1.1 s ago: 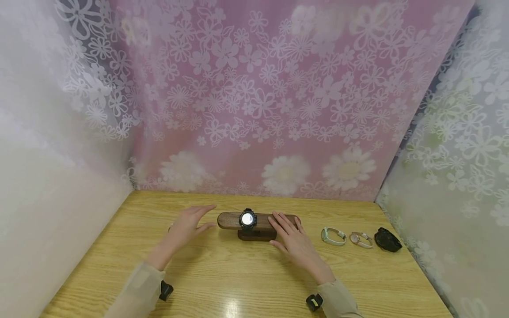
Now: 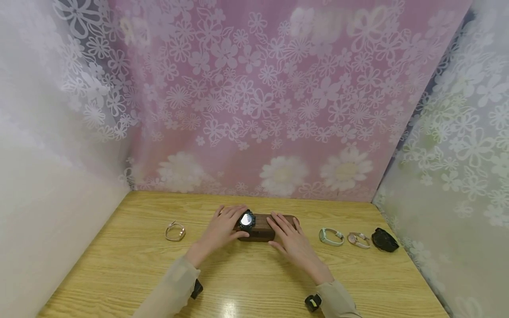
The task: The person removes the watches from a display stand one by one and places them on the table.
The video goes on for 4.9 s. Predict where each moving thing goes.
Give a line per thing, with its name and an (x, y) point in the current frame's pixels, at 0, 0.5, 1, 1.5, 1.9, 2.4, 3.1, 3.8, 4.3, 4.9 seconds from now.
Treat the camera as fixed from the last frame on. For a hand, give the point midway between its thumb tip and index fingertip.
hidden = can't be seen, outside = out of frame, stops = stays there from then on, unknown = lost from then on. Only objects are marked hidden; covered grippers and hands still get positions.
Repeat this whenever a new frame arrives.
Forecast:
black round-faced sports watch: (247, 220) (245, 220) (235, 219) (225, 219) (216, 219) (203, 215) (170, 211) (147, 218) (144, 228) (150, 232)
left hand: (254, 220) (253, 220) (243, 219) (233, 219) (225, 219) (212, 216) (179, 212) (155, 218) (153, 228) (158, 231)

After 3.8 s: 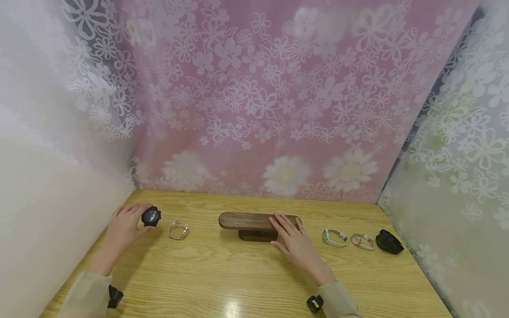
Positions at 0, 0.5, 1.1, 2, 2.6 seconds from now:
black round-faced sports watch: (151, 216) (148, 227) (154, 230) stops
left hand: (159, 217) (157, 226) (162, 229) (165, 229) (167, 226)

